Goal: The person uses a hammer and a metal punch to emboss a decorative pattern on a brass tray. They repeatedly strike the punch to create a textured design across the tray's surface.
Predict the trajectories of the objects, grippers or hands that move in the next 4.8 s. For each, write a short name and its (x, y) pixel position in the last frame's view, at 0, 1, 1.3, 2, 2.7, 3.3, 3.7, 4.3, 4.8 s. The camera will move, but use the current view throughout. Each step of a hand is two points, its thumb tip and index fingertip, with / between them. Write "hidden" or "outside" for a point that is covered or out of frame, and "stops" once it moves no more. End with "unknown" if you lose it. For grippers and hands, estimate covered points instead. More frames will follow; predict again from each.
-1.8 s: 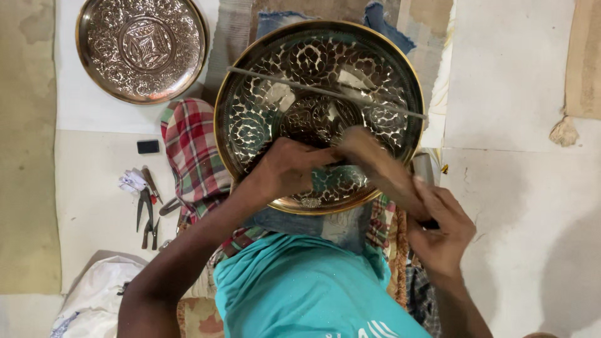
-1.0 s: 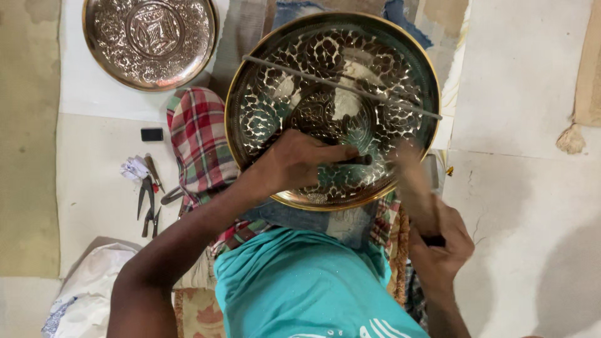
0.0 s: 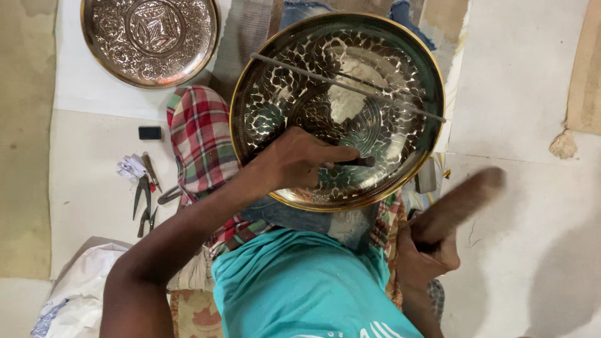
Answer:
wooden mallet stick: (456, 207) (408, 205) (429, 212) (402, 209) (409, 237) (436, 204) (440, 185) (358, 166) (376, 161)
dark metal punch: (357, 161) (350, 167) (349, 164) (345, 167) (328, 151) (338, 178) (329, 175) (321, 172) (318, 170)
left hand: (319, 170)/(361, 152) (314, 167)/(356, 155) (309, 162)/(352, 154) (308, 165)/(344, 158) (291, 156)/(330, 143) (303, 168)/(348, 166) (294, 175)/(335, 166) (285, 166)/(332, 162) (284, 166)/(330, 162)
right hand: (414, 222)/(438, 213) (397, 229)/(421, 214) (393, 224)/(417, 219) (386, 228)/(406, 213) (339, 241)/(353, 229) (360, 236)/(377, 229) (362, 221)/(379, 212) (346, 229)/(360, 216) (343, 221)/(356, 210)

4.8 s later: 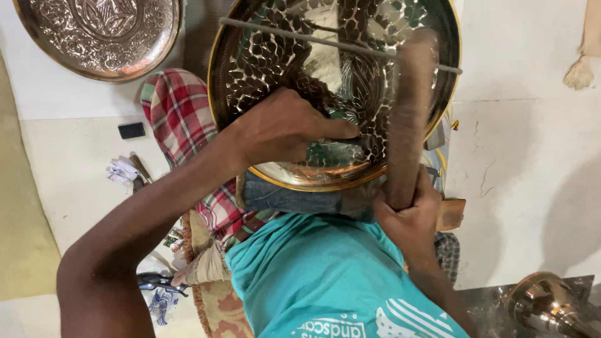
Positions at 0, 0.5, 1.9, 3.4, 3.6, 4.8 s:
wooden mallet stick: (409, 120) (454, 137) (422, 125) (409, 121) (400, 119) (409, 115)
dark metal punch: (347, 141) (351, 143) (334, 136) (326, 133) (323, 131) (327, 128)
left hand: (307, 141)/(361, 130) (303, 136)/(360, 129) (286, 134)/(342, 126) (284, 125)/(340, 119) (279, 126)/(337, 118) (284, 124)/(345, 117)
right hand: (379, 192)/(392, 178) (378, 184)/(394, 175) (364, 183)/(382, 171) (359, 184)/(383, 164) (357, 188)/(379, 169) (362, 180)/(382, 157)

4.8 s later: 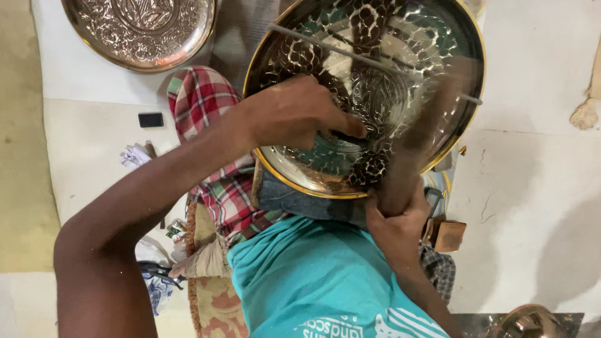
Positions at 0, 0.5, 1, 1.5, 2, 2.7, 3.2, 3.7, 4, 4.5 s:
wooden mallet stick: (425, 136) (400, 126) (442, 134) (443, 136) (394, 124) (404, 122) (464, 127) (465, 131) (397, 115) (421, 115)
dark metal punch: (351, 139) (352, 135) (356, 134) (356, 131) (352, 126) (356, 127) (358, 128) (360, 126) (356, 124) (362, 125)
left hand: (311, 131)/(368, 131) (311, 129)/(369, 126) (311, 123)/(369, 122) (311, 122)/(370, 121) (313, 119)/(372, 118) (316, 115)/(375, 120) (316, 116)/(371, 116) (318, 114)/(374, 115) (313, 115)/(370, 115) (316, 113)/(374, 118)
right hand: (375, 191)/(397, 172) (374, 197)/(393, 177) (384, 187)/(405, 176) (381, 186)/(400, 173) (377, 192)/(393, 174) (377, 189)/(393, 177) (391, 180)/(413, 170) (389, 180)/(407, 173) (377, 188)/(397, 169) (381, 185)/(399, 167)

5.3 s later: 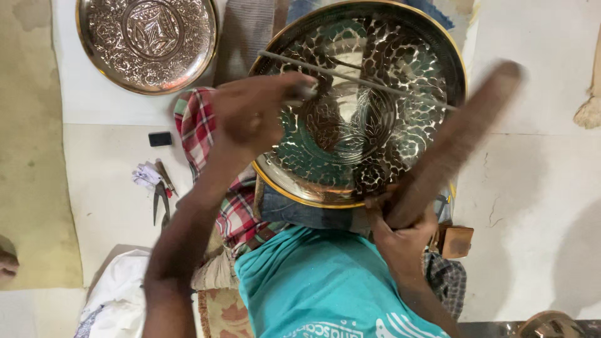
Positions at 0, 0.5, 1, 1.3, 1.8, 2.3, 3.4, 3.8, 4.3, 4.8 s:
wooden mallet stick: (453, 146) (512, 197) (511, 179) (446, 178) (445, 146) (416, 133) (431, 126) (427, 127) (419, 136) (483, 121)
dark metal punch: (300, 92) (198, 158) (383, 148) (399, 160) (397, 163) (396, 164) (402, 162) (405, 162) (406, 163) (416, 158)
left hand: (286, 82)/(306, 82) (216, 162)/(198, 152) (376, 158)/(392, 152) (381, 162)/(402, 145) (369, 177)/(396, 156) (372, 172)/(396, 153) (379, 164)/(406, 150) (380, 166)/(408, 152) (382, 163)/(413, 150) (380, 168)/(416, 148)
right hand: (371, 201)/(390, 193) (395, 206)/(399, 200) (411, 222)/(435, 205) (425, 234)/(447, 220) (470, 221)/(491, 194) (476, 225)/(491, 201) (492, 212)/(505, 182) (487, 213)/(501, 177) (484, 212)/(496, 178) (491, 191)/(513, 164)

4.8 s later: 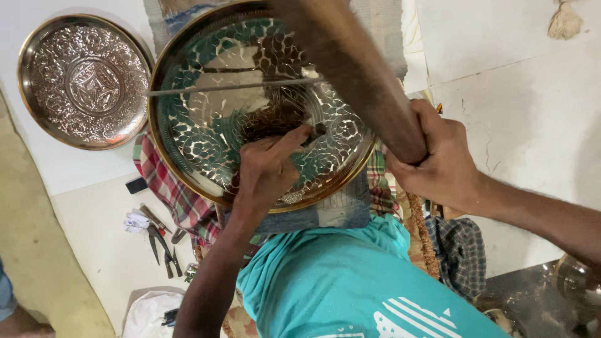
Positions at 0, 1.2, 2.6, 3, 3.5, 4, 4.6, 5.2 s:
wooden mallet stick: (355, 73) (319, 91) (284, 121) (293, 111) (310, 112) (295, 137) (330, 127) (210, 150)
dark metal punch: (315, 132) (275, 143) (277, 150) (281, 152) (283, 151) (271, 161) (232, 160) (237, 178)
left hand: (285, 153)/(306, 123) (260, 154)/(269, 135) (257, 167)/(266, 143) (257, 176)/(267, 146) (254, 175)/(274, 141) (252, 178)/(276, 146) (228, 172)/(234, 162) (229, 183)/(225, 164)
right hand: (391, 146)/(402, 111) (345, 171)/(361, 153) (366, 180)/(360, 143) (353, 184)/(356, 154) (361, 187)/(364, 165) (355, 200)/(360, 164) (321, 225)/(330, 200) (315, 220)/(296, 172)

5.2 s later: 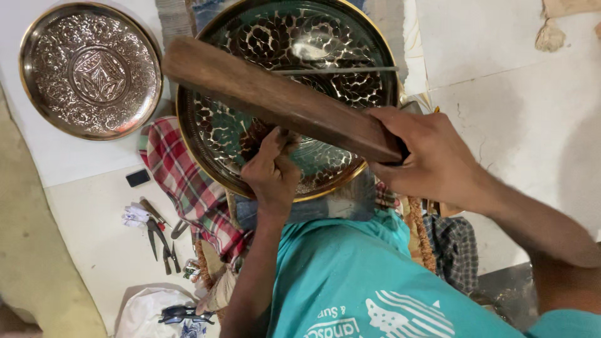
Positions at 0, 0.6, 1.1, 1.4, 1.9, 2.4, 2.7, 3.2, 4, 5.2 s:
wooden mallet stick: (284, 101) (292, 124) (256, 97) (250, 96) (273, 113) (293, 117) (292, 118) (297, 117) (307, 70) (315, 100)
dark metal punch: (288, 140) hidden hidden hidden hidden hidden hidden hidden (309, 129) (309, 129)
left hand: (279, 145)/(279, 125) (279, 143)/(283, 141) (283, 140)/(287, 136) (282, 143)/(286, 137) (280, 143)/(287, 139) (282, 140)/(286, 151) (281, 141)/(287, 148) (283, 142)/(288, 138) (290, 140)/(304, 118) (290, 146)/(304, 122)
right hand: (375, 166)/(360, 122) (397, 150)/(389, 112) (393, 142)/(384, 105) (389, 143)/(385, 106) (391, 139)/(375, 101) (398, 145)/(383, 113) (384, 125)/(370, 94) (386, 129)/(376, 99) (383, 146)/(390, 119) (381, 160)/(380, 129)

